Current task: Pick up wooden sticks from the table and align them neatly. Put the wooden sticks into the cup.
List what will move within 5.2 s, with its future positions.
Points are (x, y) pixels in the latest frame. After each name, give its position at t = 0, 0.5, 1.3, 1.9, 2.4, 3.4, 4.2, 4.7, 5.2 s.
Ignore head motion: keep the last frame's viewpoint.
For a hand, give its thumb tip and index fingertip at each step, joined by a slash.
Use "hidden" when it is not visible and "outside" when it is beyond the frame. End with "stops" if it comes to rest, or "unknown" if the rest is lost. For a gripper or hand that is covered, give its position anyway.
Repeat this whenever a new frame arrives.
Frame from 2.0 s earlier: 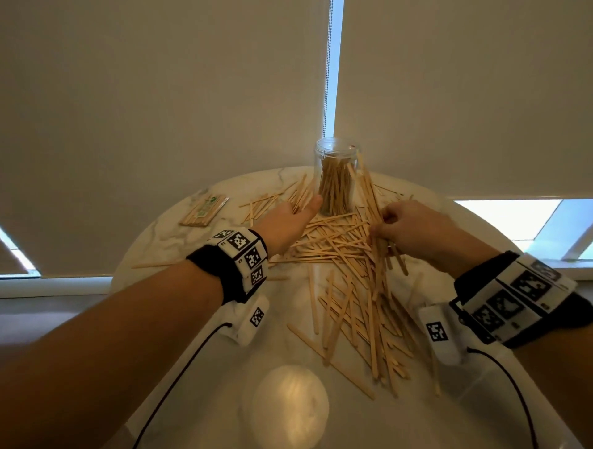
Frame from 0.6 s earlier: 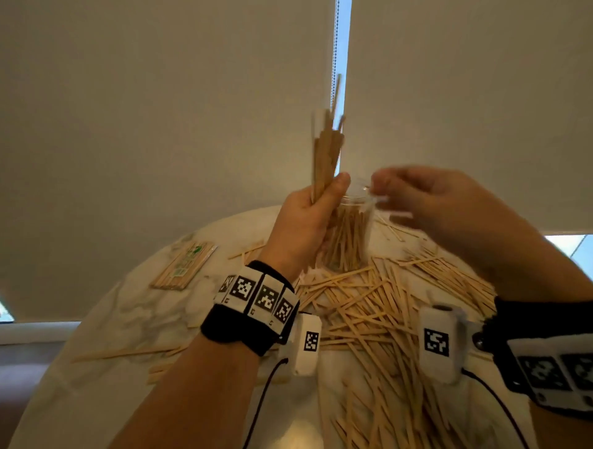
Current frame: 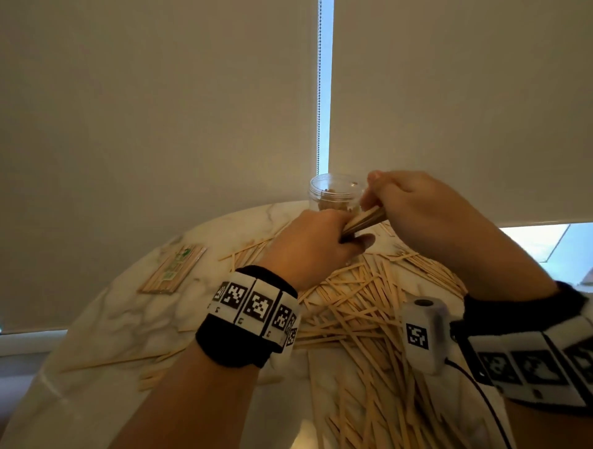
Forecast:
bundle of wooden sticks: (354, 225) (361, 236) (345, 213) (369, 215) (357, 204) (341, 191) (338, 206) (338, 215) hidden
left hand: (377, 236)/(368, 230) (391, 258)/(367, 158) (324, 154)/(350, 187) (372, 180)/(370, 212) (316, 176)/(337, 206) (361, 218)/(319, 192) (360, 220)/(320, 191) (360, 224)/(317, 191) (358, 224)/(316, 204)
right hand: (372, 167)/(355, 200) (350, 199)/(351, 227) (369, 174)/(369, 217) (371, 177)/(383, 230) (387, 165)/(396, 214) (329, 162)/(351, 158) (328, 190)/(336, 186) (323, 179)/(338, 185) (309, 186)/(327, 201)

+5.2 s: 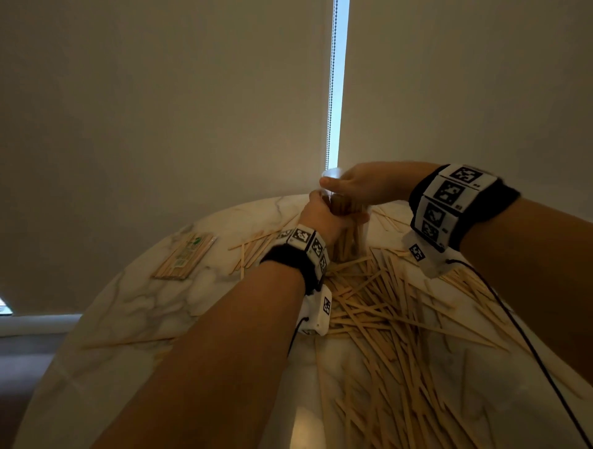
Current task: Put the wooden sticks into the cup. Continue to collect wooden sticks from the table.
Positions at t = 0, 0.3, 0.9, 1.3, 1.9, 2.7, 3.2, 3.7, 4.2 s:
bundle of wooden sticks: hidden hidden (250, 344) (238, 355) (281, 336) (263, 247) (298, 256) (276, 212) (322, 199)
left hand: (367, 217)/(326, 196) (335, 240)/(307, 232) (226, 374)/(216, 327) (208, 408)/(206, 343) (257, 351)/(250, 332) (284, 243)/(274, 282) (317, 226)/(318, 241) (287, 195)/(298, 211) (338, 186)/(352, 195)
right hand: (321, 177)/(337, 193) (357, 167)/(371, 183) (367, 347)/(427, 352) (371, 365)/(424, 358) (398, 347)/(427, 360) (367, 285)/(378, 299) (305, 270)/(298, 270) (312, 255)/(307, 248) (354, 194)/(349, 196)

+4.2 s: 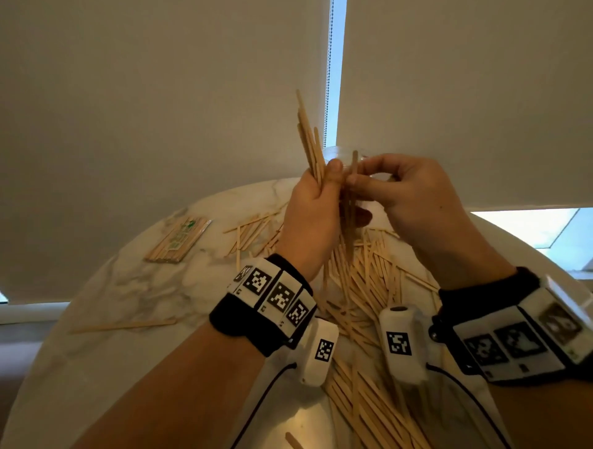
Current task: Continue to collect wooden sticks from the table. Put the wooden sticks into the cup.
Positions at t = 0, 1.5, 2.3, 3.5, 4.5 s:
bundle of wooden sticks: (319, 176) (242, 178) (279, 192) (357, 204) (365, 174)
left hand: (336, 162)/(351, 172) (223, 127)/(246, 155) (254, 136)/(274, 159) (369, 212)/(368, 222) (288, 110)/(303, 130)
right hand: (353, 169)/(347, 171) (358, 215)/(363, 245) (307, 248)/(315, 260) (366, 140)/(342, 153) (414, 128)/(408, 175)

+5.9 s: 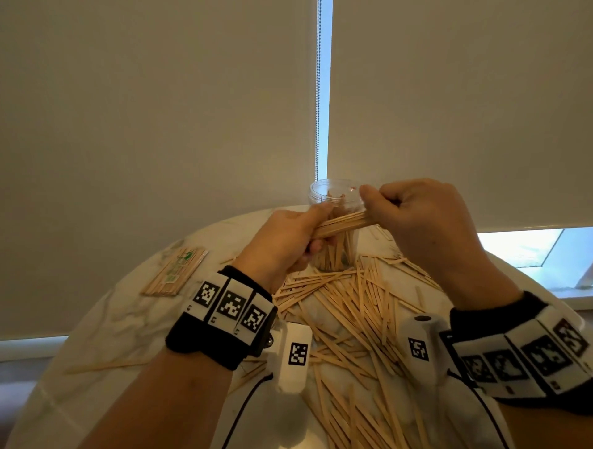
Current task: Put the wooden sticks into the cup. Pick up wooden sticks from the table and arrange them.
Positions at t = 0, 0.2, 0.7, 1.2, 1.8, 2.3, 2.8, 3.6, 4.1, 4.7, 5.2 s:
bundle of wooden sticks: (347, 222) (394, 185) (351, 191) (341, 209) hidden hidden hidden hidden hidden hidden hidden
bundle of wooden sticks: hidden hidden hidden hidden hidden hidden hidden hidden hidden (266, 257) (284, 226)
left hand: (327, 199)/(335, 237) (308, 201)/(310, 218) (362, 218)/(314, 190) (355, 222)/(317, 195) (359, 223)/(325, 204) (295, 314)/(264, 284) (303, 308)/(277, 299) (307, 315)/(280, 289) unknown
right hand: (364, 182)/(375, 226) (421, 153)/(420, 195) (338, 160)/(358, 162) (334, 189)/(349, 192) (321, 179)/(334, 185) (362, 287)/(402, 295) (359, 339)/(380, 327) (376, 339)/(384, 349) (388, 344)/(394, 354) (350, 291)/(346, 288) (293, 261)/(304, 275)

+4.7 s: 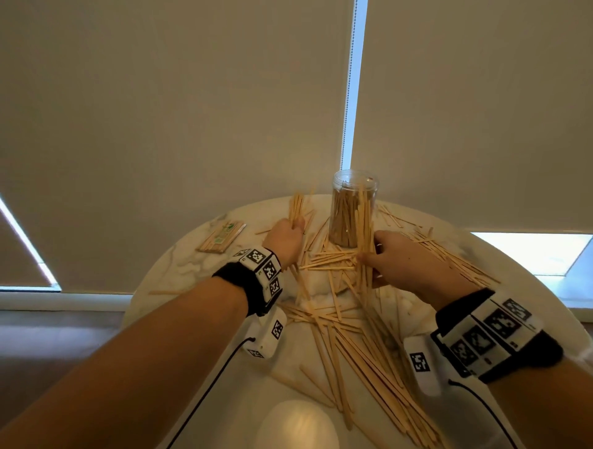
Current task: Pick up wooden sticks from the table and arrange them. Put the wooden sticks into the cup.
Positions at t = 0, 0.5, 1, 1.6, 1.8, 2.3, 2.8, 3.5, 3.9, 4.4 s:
bundle of wooden sticks: (296, 227) (312, 201) (311, 184) (349, 176) (370, 191) (361, 212) (358, 206) (352, 196) (357, 202) (356, 191)
left hand: (301, 214)/(300, 232) (320, 194)/(324, 201) (315, 166)/(319, 179) (361, 183)/(349, 206) (374, 197)/(369, 215) (367, 217)/(364, 218) (372, 232)/(361, 163) (321, 142)/(353, 166) (363, 174)/(363, 195) (343, 162)/(350, 190)
right hand: (359, 251)/(356, 250) (317, 226)/(325, 238) (323, 238)/(329, 254) (388, 146)/(395, 135) (423, 118)/(442, 89) (358, 174)/(345, 204) (354, 193)/(360, 217) (379, 170)/(377, 203) (373, 171)/(369, 199) (373, 170)/(383, 198)

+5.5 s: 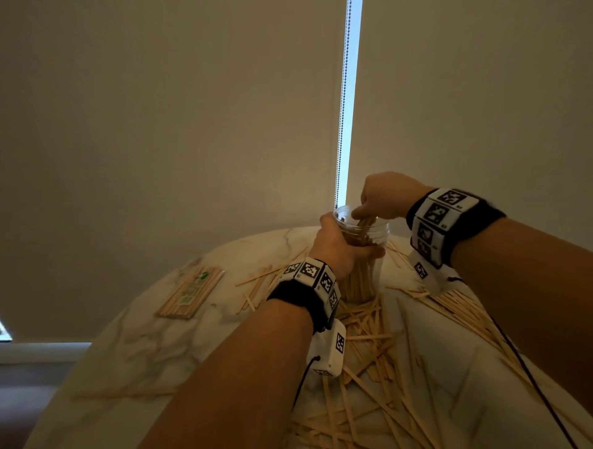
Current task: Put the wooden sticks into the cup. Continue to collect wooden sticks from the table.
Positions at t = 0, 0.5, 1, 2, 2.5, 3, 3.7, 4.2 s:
bundle of wooden sticks: hidden hidden hidden hidden (406, 393) (414, 389) (413, 342) (332, 283)
left hand: (389, 254)/(341, 215) (380, 252)/(336, 214) (383, 256)/(338, 223) (337, 330)/(320, 322) (323, 345)/(314, 341) (323, 342)/(313, 335) (308, 311)/(301, 323) (350, 259)/(351, 282)
right hand: (352, 215)/(373, 214) (356, 213)/(364, 223) (351, 197)/(357, 203) (364, 369)/(373, 364) (383, 368)/(389, 354) (395, 367)/(398, 360) (412, 352)/(418, 358) (336, 302)/(327, 305)

